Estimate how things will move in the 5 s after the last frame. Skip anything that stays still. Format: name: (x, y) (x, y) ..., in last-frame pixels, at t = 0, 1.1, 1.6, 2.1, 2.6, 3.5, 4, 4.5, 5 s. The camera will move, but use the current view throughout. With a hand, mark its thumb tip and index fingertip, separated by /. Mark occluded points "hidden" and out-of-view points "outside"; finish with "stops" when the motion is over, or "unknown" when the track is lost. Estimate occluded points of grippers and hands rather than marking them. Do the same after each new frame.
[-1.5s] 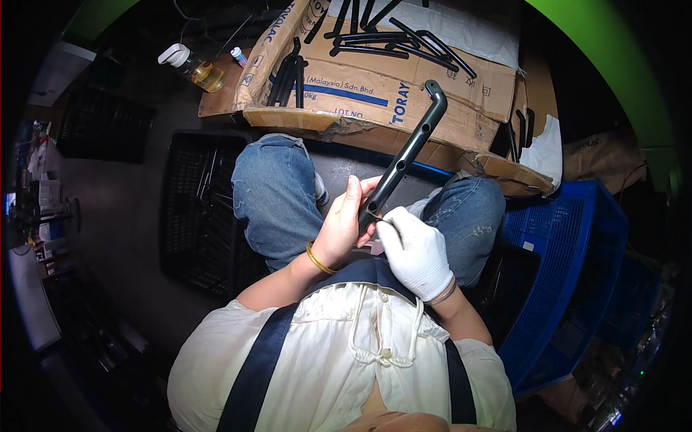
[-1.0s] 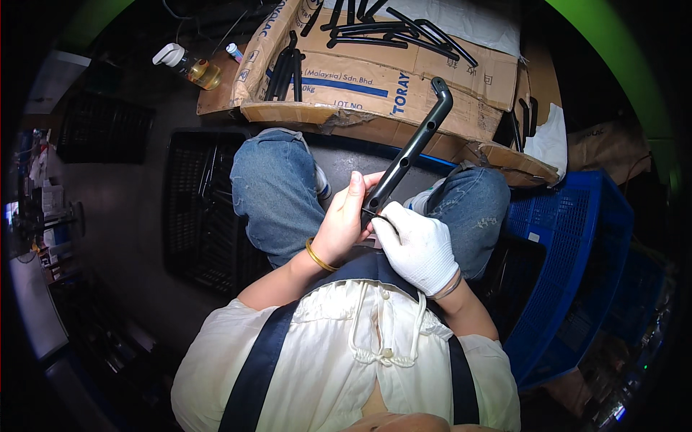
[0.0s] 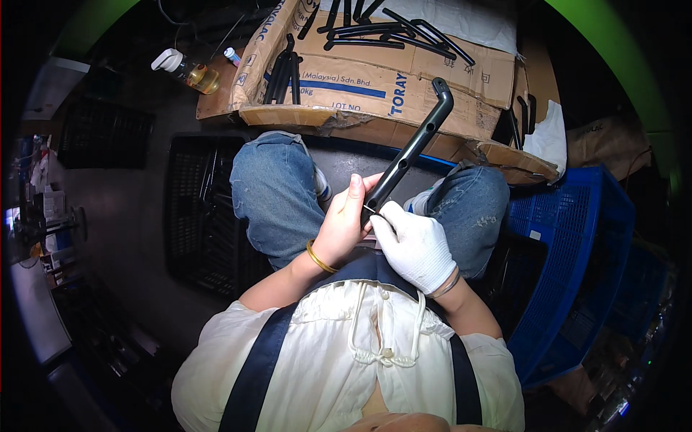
black bent plastic handle: (407, 160) (392, 150) (393, 144) (395, 139) (395, 138) (390, 138) (386, 140) (386, 143) (348, 229)
small deburring blade: (374, 213) (406, 190) (401, 187) (399, 184) (392, 190) (379, 202) (380, 202) (384, 201) hidden
left hand: (356, 172)/(388, 178) (380, 207)/(385, 173) (370, 223)/(381, 175) (376, 207)/(376, 165) (368, 192)/(387, 180) (371, 200)/(368, 162) (371, 198)/(366, 163) (369, 199)/(367, 170) (372, 216)/(383, 209)
right hand: (375, 220)/(386, 225) (392, 192)/(398, 187) (379, 186)/(385, 184) (378, 182)/(386, 178) (389, 181)/(381, 174) (385, 212)/(389, 214) (383, 212)/(385, 216) (391, 204)/(395, 196) (376, 183)/(385, 182)

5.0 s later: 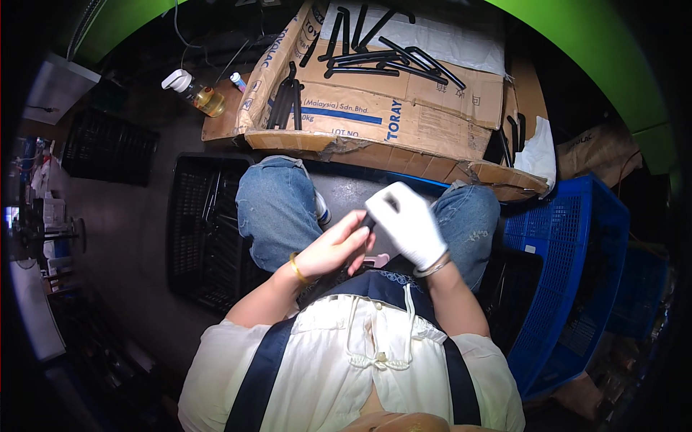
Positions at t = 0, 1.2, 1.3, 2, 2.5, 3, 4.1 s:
black bent plastic handle: (348, 246) (349, 243) (350, 243) (375, 210) (352, 205) (353, 201) (348, 230)
small deburring blade: hidden (375, 223) (376, 223) (367, 225) (359, 227) (360, 231) (385, 227)
left hand: (370, 234)/(381, 228) (370, 224)/(374, 223) (370, 225)/(374, 224) (365, 205)/(380, 192) (353, 231)/(352, 226) (358, 234)/(353, 226) (294, 180)/(322, 208)
right hand: (374, 203)/(382, 202) (384, 229)/(387, 227) (386, 227)/(389, 226) (375, 215)/(369, 193) (367, 234)/(366, 233) (365, 239)/(366, 237) (361, 227)/(369, 220)

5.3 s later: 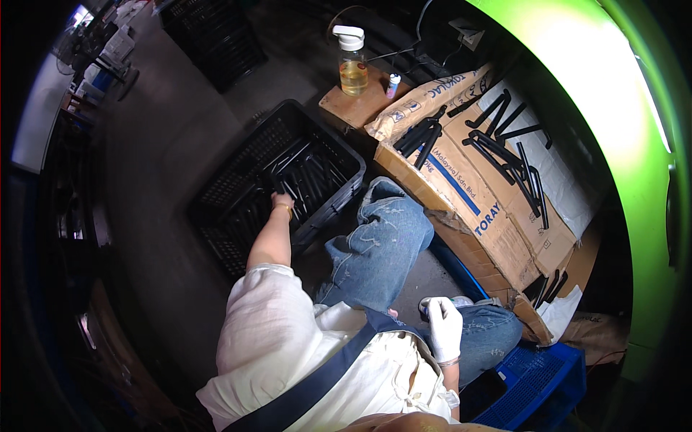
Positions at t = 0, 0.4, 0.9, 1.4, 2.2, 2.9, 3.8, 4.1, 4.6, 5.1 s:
black bent plastic handle: (428, 147) (428, 147) (434, 150) (509, 155) (517, 284) (499, 296) stops
small deburring blade: hidden hidden hidden hidden (514, 295) (464, 310) (458, 309) stops
left hand: (270, 188)/(265, 186) (379, 130)/(377, 115) (421, 174)/(418, 168) (492, 164)/(488, 172) (475, 310)/(486, 299) (470, 277)/(479, 287) (470, 278)/(475, 294) stops
right hand: (428, 301)/(422, 304) (498, 310)/(500, 299) (509, 340)/(508, 331) (510, 320)/(509, 309) (505, 281)/(497, 280) (468, 322)/(464, 318) (462, 318)/(461, 318) (463, 317)/(461, 319) (461, 317)/(458, 317) (462, 318)/(459, 314)

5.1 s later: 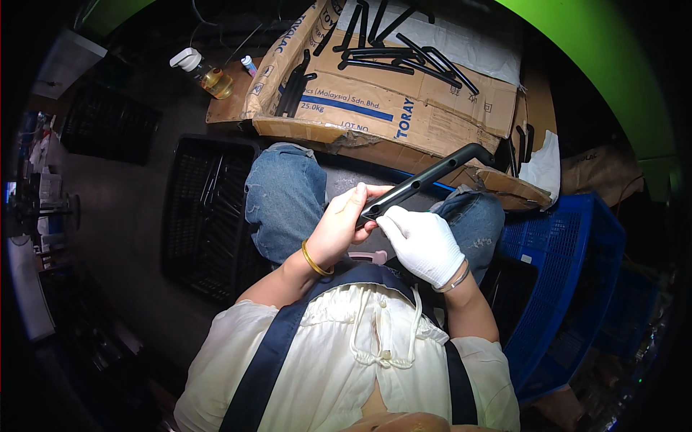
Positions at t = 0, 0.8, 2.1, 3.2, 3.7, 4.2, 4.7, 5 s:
black bent plastic handle: (416, 184) (400, 158) (399, 159) (398, 161) (400, 160) (386, 160) (388, 160) (388, 168)
small deburring blade: (374, 217) (372, 212) (370, 211) (391, 208) (389, 210) (383, 207) stops
left hand: (363, 182)/(389, 191) (357, 182)/(381, 175) (354, 182)/(378, 177) (380, 203)/(386, 189) (381, 206)/(382, 189) (377, 204)/(375, 189) (377, 205)/(376, 190) (372, 201)/(378, 199)
right hand: (389, 226)/(386, 223) (376, 218)/(380, 215) (375, 218)/(377, 215) (396, 215)/(398, 217) (393, 220)/(395, 222) (379, 217)/(383, 221) (382, 215)/(389, 221) (417, 197)/(424, 191)

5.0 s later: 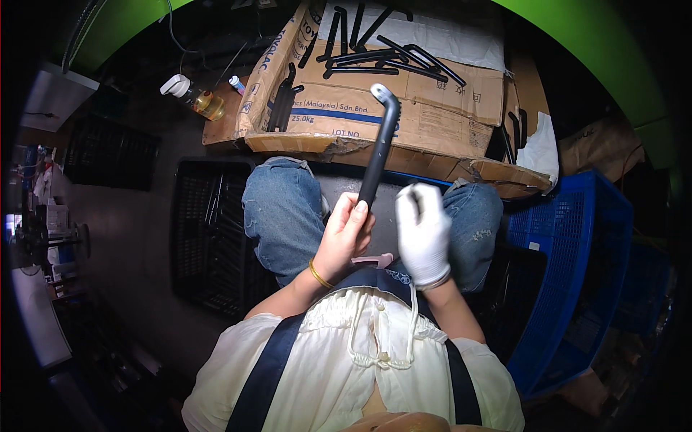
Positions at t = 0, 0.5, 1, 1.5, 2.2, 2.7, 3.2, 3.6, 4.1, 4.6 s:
black bent plastic handle: (374, 171) (362, 228) (345, 227) (349, 236) (345, 243) (330, 244) (367, 223) (356, 204) (349, 196) (347, 196)
small deburring blade: (375, 207) (380, 203) (385, 198) (380, 206) (382, 209) (417, 194) (396, 204) (378, 213) (354, 225) (353, 227)
left hand: (361, 205)/(368, 202) (370, 227)/(378, 223) (359, 192)/(366, 191) (373, 203)/(377, 200) (374, 207)/(375, 203) (358, 204)/(369, 204) (361, 211)/(380, 196) (344, 217)/(351, 224) (352, 231)/(348, 225) (354, 231)/(348, 224)
right hand: (405, 195)/(411, 189) (402, 186)/(401, 189) (391, 206)/(388, 202) (386, 215)/(387, 208) (389, 217)/(394, 217) (399, 198)/(404, 185) (366, 221)/(358, 199) (380, 221)/(372, 218) (362, 236)/(359, 232) (362, 237)/(361, 235)

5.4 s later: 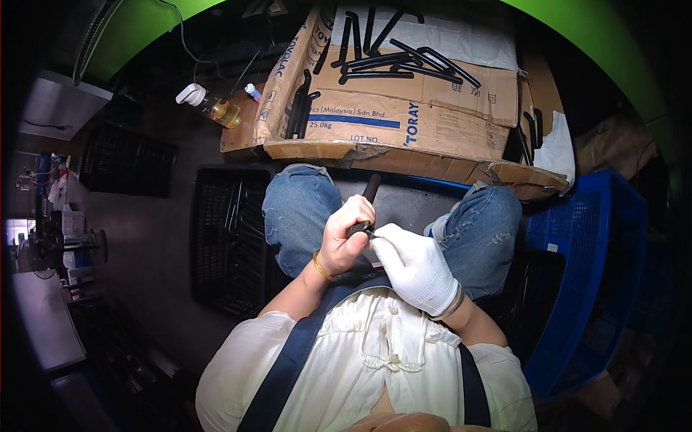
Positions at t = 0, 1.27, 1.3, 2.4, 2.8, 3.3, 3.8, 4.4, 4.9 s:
black bent plastic handle: (365, 203) (367, 236) (365, 234) (344, 222) (485, 215) (460, 315) hidden hidden hidden
black bent plastic handle: hidden hidden hidden hidden hidden hidden (297, 101) (295, 102) (440, 199)
small deburring blade: (370, 235) (406, 221) (402, 220) hidden hidden hidden hidden hidden hidden
left hand: (369, 237)/(365, 230) (314, 185)/(340, 221) (317, 182)/(341, 217) (270, 166)/(305, 172) (422, 196)/(433, 187) (439, 224)/(442, 219) (305, 116)/(293, 108) (298, 108)/(287, 107) (427, 194)/(443, 212)
right hand: (379, 244)/(378, 243) (379, 218)/(381, 215) (377, 217)/(379, 212) (375, 270)/(389, 264) (462, 251)/(467, 265) (469, 295)/(466, 298) (499, 244)/(497, 233) (496, 237)/(493, 230) (436, 188)/(437, 186)

